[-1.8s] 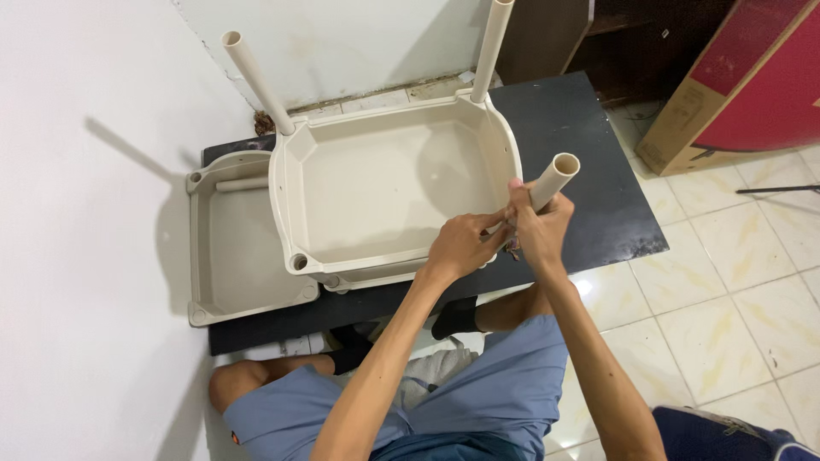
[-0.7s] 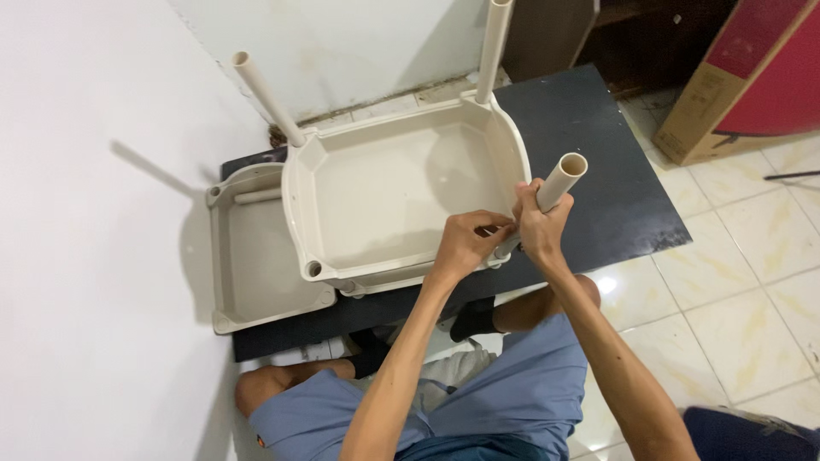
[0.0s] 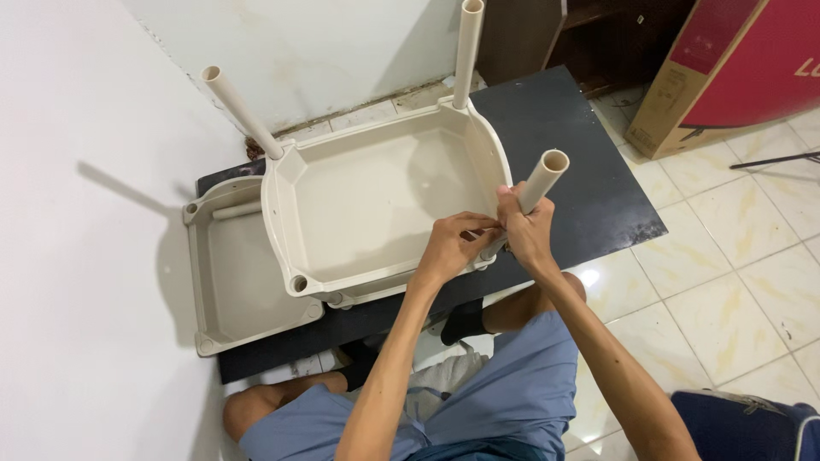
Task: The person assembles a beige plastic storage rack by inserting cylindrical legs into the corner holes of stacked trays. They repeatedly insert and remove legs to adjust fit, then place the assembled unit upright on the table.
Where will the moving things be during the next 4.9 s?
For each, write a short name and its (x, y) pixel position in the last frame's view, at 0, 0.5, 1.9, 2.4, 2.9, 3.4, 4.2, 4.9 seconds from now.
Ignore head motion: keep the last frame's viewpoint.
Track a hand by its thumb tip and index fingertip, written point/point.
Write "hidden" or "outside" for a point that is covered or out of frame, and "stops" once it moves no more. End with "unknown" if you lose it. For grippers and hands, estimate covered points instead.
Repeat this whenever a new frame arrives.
beige plastic tube leg: (529, 197) (526, 200) (334, 234) (150, 289) (244, 301) (262, 293) (236, 214) (236, 214)
beige two-tier plastic rack: (386, 197) (392, 201) (406, 196) (406, 196) (406, 196) (406, 196) (406, 196) (399, 202)
left hand: (495, 234)/(497, 225) (499, 239)/(495, 237) (285, 241)/(263, 211) (125, 314)/(95, 295) (225, 307)/(226, 303) (232, 294)/(241, 298) (247, 288)/(254, 282) (292, 201)/(282, 184)
right hand: (506, 190)/(508, 214) (499, 192)/(513, 220) (387, 237)/(385, 212) (245, 271)/(229, 237) (290, 293)/(305, 265) (300, 285)/(319, 269) (296, 288)/(307, 261) (399, 245)/(396, 225)

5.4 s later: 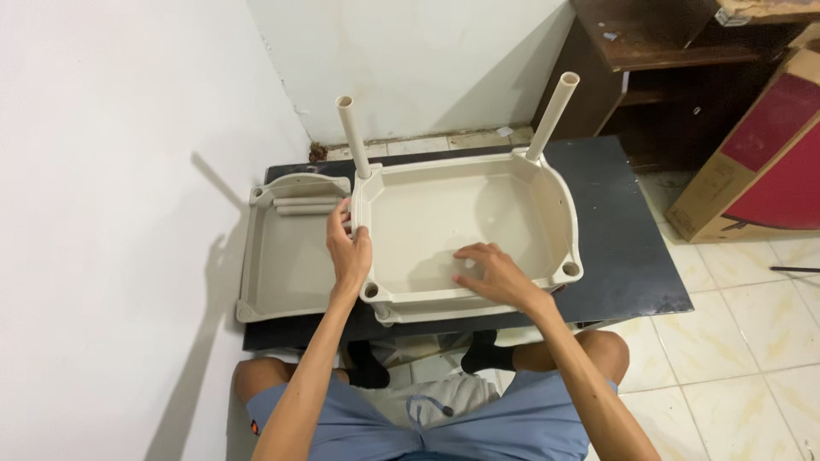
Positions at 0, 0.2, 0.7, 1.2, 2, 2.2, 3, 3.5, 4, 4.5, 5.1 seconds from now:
left hand: (360, 228)/(350, 199) (365, 211)/(355, 190) (361, 202)/(347, 188) (358, 190)/(360, 186) (361, 194)/(348, 168) (361, 187)/(358, 174) (357, 184)/(356, 169) (359, 193)/(360, 178) stops
right hand: (456, 278)/(456, 257) (449, 279)/(457, 277) (425, 247)/(431, 245) (327, 144)/(343, 152) (338, 145)/(346, 154) (331, 135)/(338, 143) (332, 140)/(338, 150) (330, 138)/(350, 155) (342, 134)/(350, 151) (340, 143)/(355, 151) (348, 149)/(355, 156)

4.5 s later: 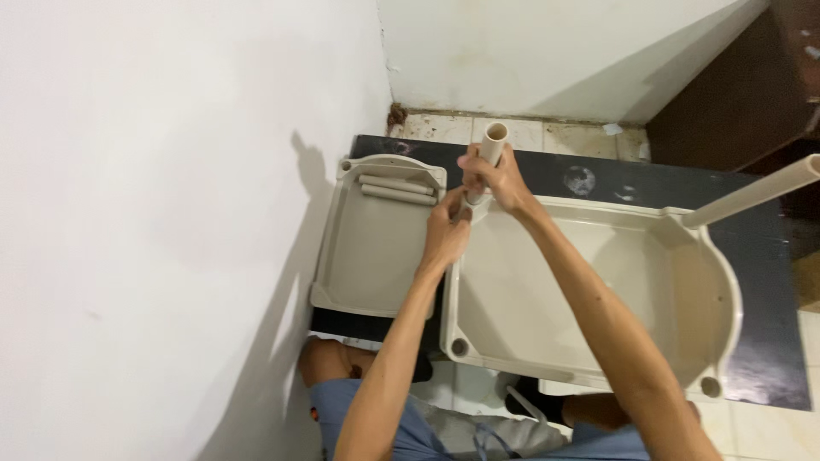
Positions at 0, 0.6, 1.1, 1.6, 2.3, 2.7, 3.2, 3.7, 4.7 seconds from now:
beige plastic tube leg: (484, 164) (481, 166) (502, 165) (559, 266) (464, 251) (349, 290) (375, 268) (383, 273) (394, 211)
left hand: (466, 212)/(467, 190) (464, 212)/(466, 192) (464, 211)/(468, 189) (547, 238)/(541, 202) (410, 261)/(399, 228) (295, 287)/(283, 269) (339, 269)/(325, 261) (350, 264)/(340, 260) (346, 255)/(350, 245)
right hand: (462, 162)/(476, 174) (468, 170)/(473, 179) (478, 162)/(496, 182) (571, 277)/(552, 262) (554, 288)/(537, 265) (419, 298)/(391, 289) (413, 275)/(428, 260) (410, 280)/(426, 274) (386, 265)/(400, 242)

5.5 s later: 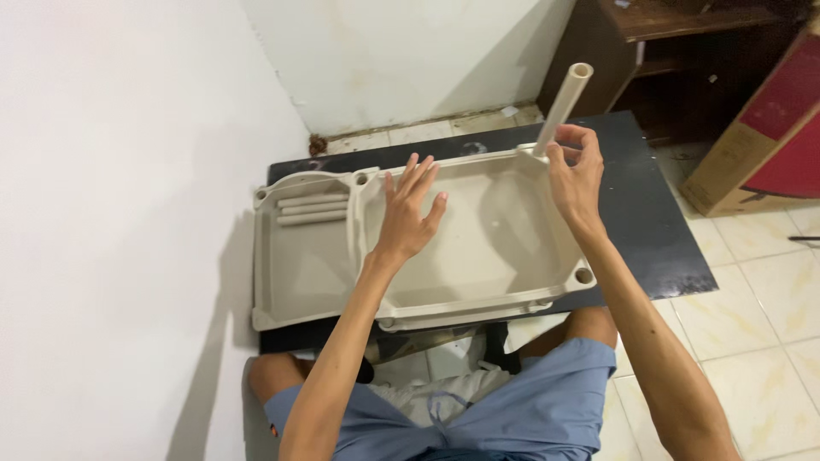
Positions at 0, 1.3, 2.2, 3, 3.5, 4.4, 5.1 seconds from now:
beige plastic tube leg: (560, 111) (542, 106) (537, 106) (539, 107) (542, 107) (540, 105) (540, 113)
beige two-tier plastic rack: (471, 233) (449, 231) (446, 232) (450, 232) stops
left hand: (445, 198)/(436, 169) (511, 189)/(517, 142) (499, 190)/(512, 141) stops
right hand: (552, 144)/(560, 131) (527, 88)/(528, 106) (520, 98)/(522, 111) (526, 90)/(525, 112) (522, 99)/(530, 116) (521, 96)/(522, 119) (517, 115)/(532, 130)

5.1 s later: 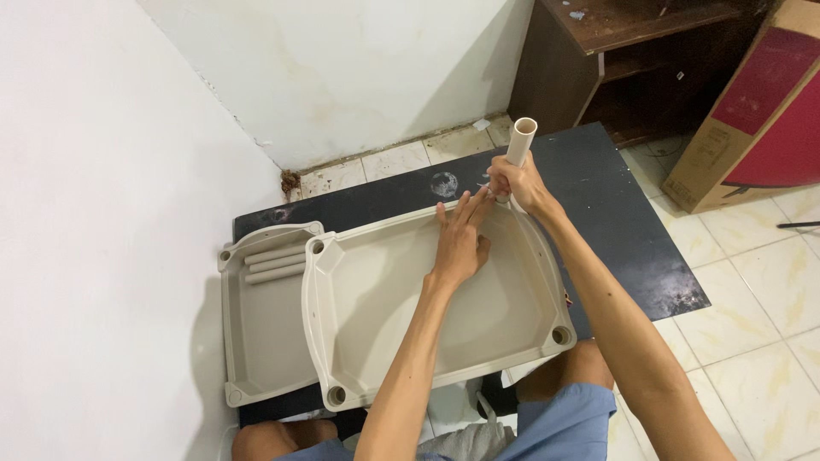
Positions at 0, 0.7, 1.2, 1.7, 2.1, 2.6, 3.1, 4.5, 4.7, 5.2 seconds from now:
beige plastic tube leg: (514, 160) (509, 155) (508, 155) (506, 155) (504, 155) (509, 158) (507, 157) (498, 188) (455, 245) (246, 312)
beige two-tier plastic rack: (434, 296) (429, 293) (429, 293) (423, 297) (424, 296) (422, 292) (425, 296) (421, 306) (423, 318) (423, 318)
left hand: (477, 245)/(489, 198) (475, 237)/(485, 193) (475, 237)/(485, 192) (470, 235)/(482, 193) (470, 236)/(484, 195) (473, 236)/(485, 195) (472, 237)/(484, 195) (458, 220)/(465, 213) (415, 237)/(413, 202) (137, 338)/(156, 304)
right hand: (489, 167)/(506, 182) (487, 161)/(496, 175) (482, 152)/(489, 172) (487, 145)/(488, 165) (485, 155)/(496, 168) (489, 155)/(494, 165) (483, 150)/(494, 172) (502, 194)/(483, 190) (456, 254)/(434, 242) (282, 328)/(289, 295)

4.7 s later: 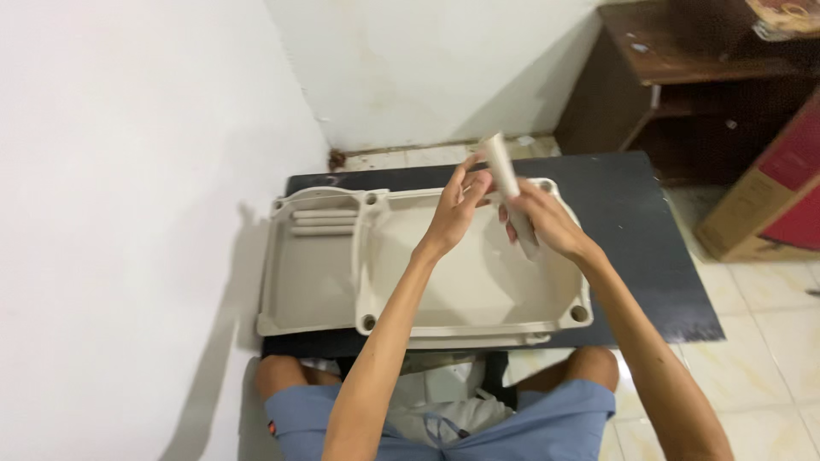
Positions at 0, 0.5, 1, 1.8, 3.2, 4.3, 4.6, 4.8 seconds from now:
beige plastic tube leg: (512, 196) (333, 213) (295, 249) (313, 252) stops
beige two-tier plastic rack: (470, 260) (470, 260) (470, 260) (470, 260) (473, 242) (435, 244) stops
left hand: (484, 177)/(482, 152) (258, 205)/(266, 189) (239, 259)/(248, 251) (303, 284)/(304, 283) (381, 303)/(386, 296) (506, 293)/(464, 273) (516, 292)/(472, 277) (511, 293)/(465, 281)
right hand: (515, 199)/(494, 190) (363, 228)/(369, 207) (326, 238)/(336, 223) (367, 271)/(377, 267) (452, 303)/(455, 294) (519, 302)/(511, 277) (523, 239)/(505, 252) (513, 245)/(495, 254)

